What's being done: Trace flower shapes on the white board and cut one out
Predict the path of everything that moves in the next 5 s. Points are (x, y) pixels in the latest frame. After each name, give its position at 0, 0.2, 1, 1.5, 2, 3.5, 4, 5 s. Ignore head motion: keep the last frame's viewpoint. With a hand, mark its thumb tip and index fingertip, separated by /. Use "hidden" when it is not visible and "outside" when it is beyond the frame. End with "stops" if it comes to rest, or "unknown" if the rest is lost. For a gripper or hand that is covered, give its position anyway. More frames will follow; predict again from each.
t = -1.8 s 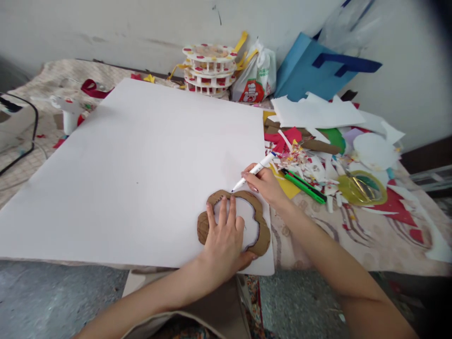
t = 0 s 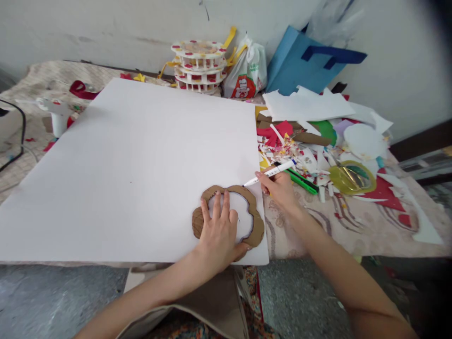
white marker with blue end: (270, 173) (276, 180) (292, 206) (295, 218) (296, 228) (285, 303) (277, 306) (273, 304)
right hand: (256, 173)/(262, 183) (262, 179)/(267, 187) (275, 200)/(279, 207) (278, 210)/(281, 219) (281, 220)/(277, 220) (275, 285)/(272, 272) (266, 288)/(264, 274) (262, 288)/(259, 272)

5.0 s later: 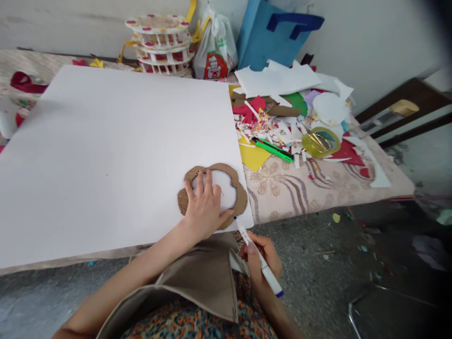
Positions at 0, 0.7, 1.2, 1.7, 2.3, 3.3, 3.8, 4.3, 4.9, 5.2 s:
white marker with blue end: (258, 257) (252, 267) (247, 278) (229, 271) (221, 263) (261, 247) (269, 249) (219, 260) (232, 269) (283, 241)
right hand: (249, 247)/(246, 235) (242, 255)/(241, 241) (235, 269)/(230, 256) (219, 265)/(212, 253) (211, 254)/(204, 245) (249, 244)/(243, 241) (254, 243)/(247, 238) (208, 254)/(202, 243) (223, 264)/(215, 254) (263, 239)/(258, 232)

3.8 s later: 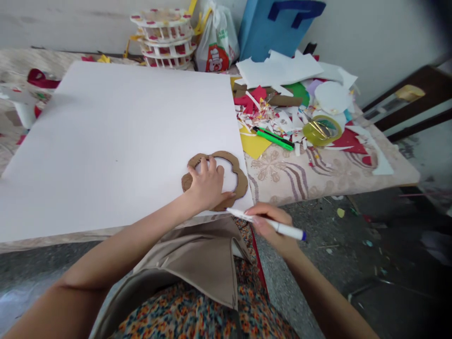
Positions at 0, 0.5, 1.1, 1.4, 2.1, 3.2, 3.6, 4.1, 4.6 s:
white marker with blue end: (267, 223) (220, 234) (232, 242) (280, 215) (167, 163) (172, 167) (172, 172) (173, 128) (178, 128)
left hand: (234, 193)/(219, 171) (234, 192)/(219, 171) (234, 193)/(219, 171) (234, 194)/(219, 171) (233, 193)/(221, 167) (241, 186)/(221, 167) (240, 187)/(222, 168) (232, 181)/(221, 170) (238, 189)/(220, 173)
right hand: (253, 219)/(246, 215) (210, 229)/(205, 219) (224, 238)/(217, 229) (261, 214)/(257, 208) (169, 175)/(167, 177) (173, 179)/(173, 180) (173, 182)/(174, 183) (169, 147)/(170, 146) (174, 145)/(175, 146)

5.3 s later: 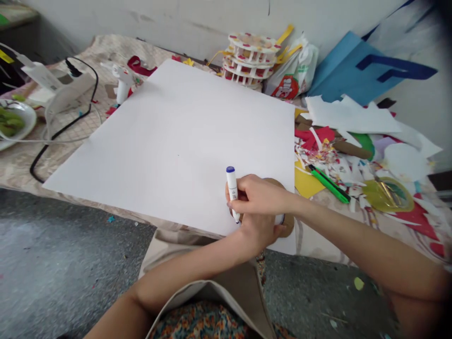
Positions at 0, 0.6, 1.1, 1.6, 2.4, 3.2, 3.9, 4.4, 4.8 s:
white marker with blue end: (233, 194) (227, 196) (226, 197) (218, 198) (213, 191) (220, 174) (235, 161) (237, 160) (240, 159)
right hand: (233, 204)/(234, 205) (232, 208)/(234, 208) (231, 209)/(236, 208) (230, 209)/(228, 207) (218, 201)/(219, 199) (220, 181)/(219, 180) (232, 166)/(233, 167) (235, 166)/(235, 166) (236, 164)/(238, 164)

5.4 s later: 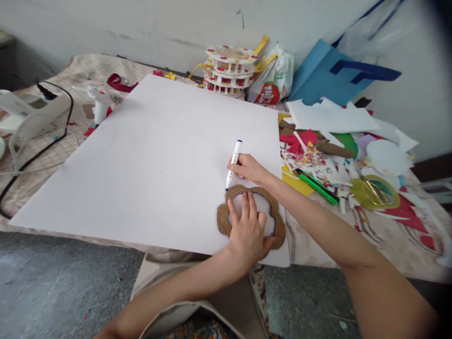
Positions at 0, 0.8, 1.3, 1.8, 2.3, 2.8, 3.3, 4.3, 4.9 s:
white marker with blue end: (233, 164) (259, 162) (268, 165) (297, 175) (301, 178) (288, 178) (284, 178) (267, 190) (270, 187)
brown cardboard flower template: (251, 218) (251, 218) (250, 218) (249, 217) (196, 214) (185, 218) (174, 214) (174, 207) (175, 206)
left hand: (274, 236)/(259, 216) (275, 237)/(259, 215) (274, 236)/(259, 216) (272, 236)/(257, 217) (218, 224)/(204, 213) (199, 229)/(185, 221) (188, 234)/(174, 220) (189, 226)/(175, 213) (189, 227)/(176, 211)
right hand: (229, 169)/(231, 168) (252, 165)/(254, 166) (262, 166)/(264, 167) (286, 172)/(284, 169) (290, 175)/(289, 172) (277, 176)/(276, 172) (272, 175)/(271, 170) (258, 186)/(256, 182) (260, 183)/(259, 179)

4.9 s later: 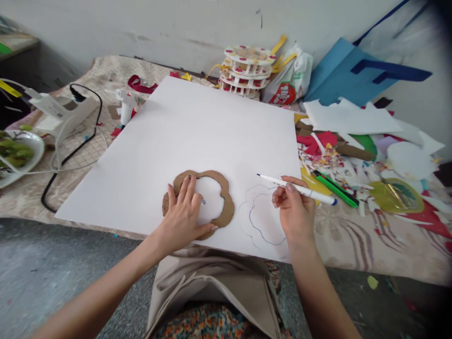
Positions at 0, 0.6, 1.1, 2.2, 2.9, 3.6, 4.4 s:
white marker with blue end: (297, 188) (290, 185) (249, 158) (215, 150) (223, 150) (239, 153) (256, 179)
right hand: (287, 185)/(284, 180) (279, 182)/(276, 178) (240, 159)/(236, 162) (206, 152)/(210, 156) (215, 151)/(218, 156) (230, 154)/(233, 160) (244, 177)/(249, 182)

